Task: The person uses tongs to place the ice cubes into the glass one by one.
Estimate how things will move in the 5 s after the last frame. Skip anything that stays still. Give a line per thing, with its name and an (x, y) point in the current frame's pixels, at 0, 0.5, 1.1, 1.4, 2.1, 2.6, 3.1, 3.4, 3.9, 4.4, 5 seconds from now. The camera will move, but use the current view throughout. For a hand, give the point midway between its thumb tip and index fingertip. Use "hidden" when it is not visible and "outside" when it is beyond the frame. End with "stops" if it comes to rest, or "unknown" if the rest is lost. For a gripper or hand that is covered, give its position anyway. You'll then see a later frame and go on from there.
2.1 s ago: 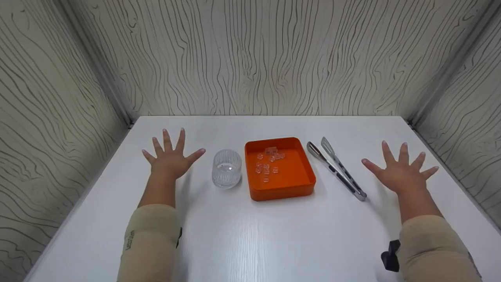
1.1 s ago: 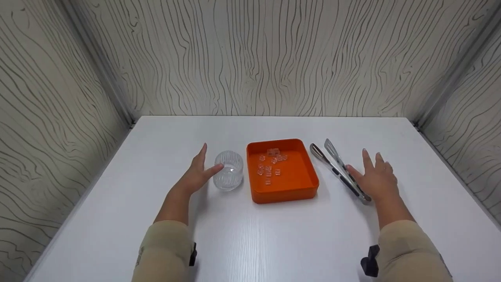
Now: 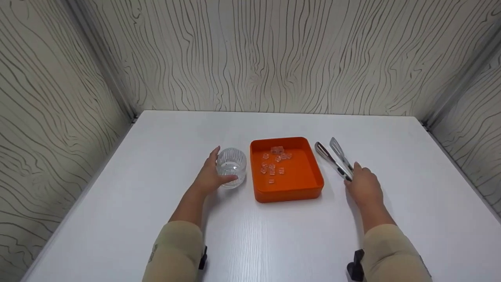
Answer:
clear ribbed glass: (232, 168) (233, 167) (232, 167) (231, 168) (229, 167) (228, 158) (249, 170) (267, 186) (283, 208) (287, 217) (286, 214)
metal tongs: (344, 168) (345, 168) (344, 168) (345, 169) (348, 164) (351, 156) (345, 149) (334, 152) (322, 158) (318, 166) (316, 170)
left hand: (235, 169) (237, 169) (238, 170) (237, 169) (235, 169) (233, 161) (253, 173) (271, 187) (288, 210) (294, 219) (293, 217)
right hand: (356, 179) (359, 183) (359, 182) (360, 182) (362, 179) (366, 173) (361, 166) (350, 168) (339, 175) (335, 180) (332, 184)

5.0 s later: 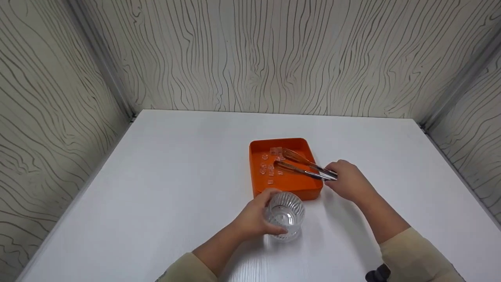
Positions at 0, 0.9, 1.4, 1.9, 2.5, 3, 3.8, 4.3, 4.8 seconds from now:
right hand: (331, 185) (331, 185) (327, 185) (323, 186) (319, 184) (322, 182) stops

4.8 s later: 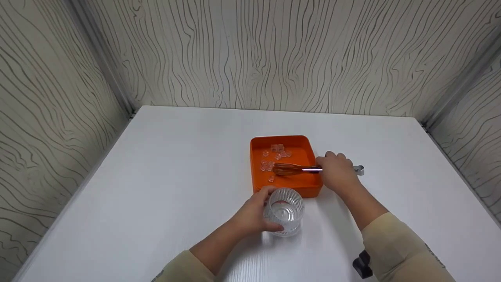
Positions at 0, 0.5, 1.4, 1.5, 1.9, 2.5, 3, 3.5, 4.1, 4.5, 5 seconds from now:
metal tongs: (312, 169) (315, 168) (325, 162) (326, 162) (328, 167) (325, 184) (325, 187) (324, 188) (325, 189) (325, 183) (322, 170)
clear ice cube: (279, 168) (281, 167) (286, 158) (287, 159) (287, 168) (286, 192) (285, 197) hidden hidden hidden hidden
right hand: (325, 177) (327, 176) (340, 172) (341, 171) (343, 177) (340, 190) (339, 194) (339, 195) (338, 196) (339, 191) (335, 180)

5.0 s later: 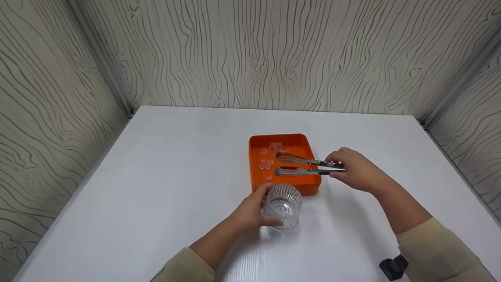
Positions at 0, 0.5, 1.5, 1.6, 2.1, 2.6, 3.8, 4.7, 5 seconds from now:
metal tongs: (320, 168) (310, 170) (304, 172) (304, 172) (305, 172) (308, 171) (325, 164) (325, 178) (325, 181)
clear ice cube: (269, 178) (269, 178) (269, 175) (269, 174) (270, 173) (273, 171) (285, 165) (283, 184) (284, 187)
right hand: (333, 177) (321, 180) (317, 181) (317, 181) (318, 181) (320, 178) (339, 174) (340, 186) (340, 189)

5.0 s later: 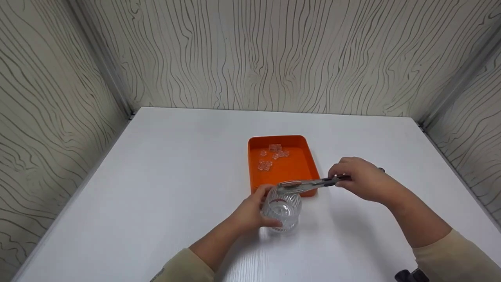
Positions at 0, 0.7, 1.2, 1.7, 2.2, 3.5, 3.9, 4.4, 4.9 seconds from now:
metal tongs: (324, 183) (324, 184) (324, 184) (325, 177) (320, 166) (298, 169) stops
right hand: (339, 190) (338, 192) (339, 191) (338, 186) (333, 176) (311, 178) stops

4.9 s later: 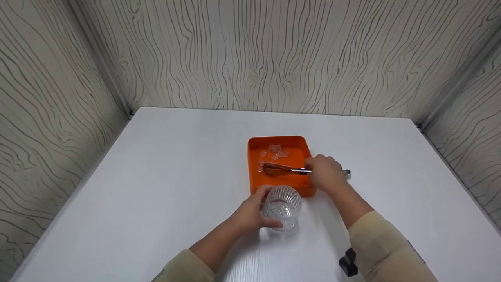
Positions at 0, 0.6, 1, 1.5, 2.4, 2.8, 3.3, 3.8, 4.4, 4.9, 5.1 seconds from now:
metal tongs: (301, 171) (309, 167) (315, 166) (319, 166) (328, 168) (327, 180) (326, 189) (325, 191) (325, 189) (325, 180) (322, 174)
clear ice cube: (268, 167) (274, 163) (280, 160) (282, 161) (286, 165) (284, 181) (283, 194) hidden hidden hidden hidden
right hand: (312, 180) (321, 177) (328, 177) (331, 176) (343, 179) (342, 189) (341, 197) (341, 199) (341, 198) (340, 189) (337, 184)

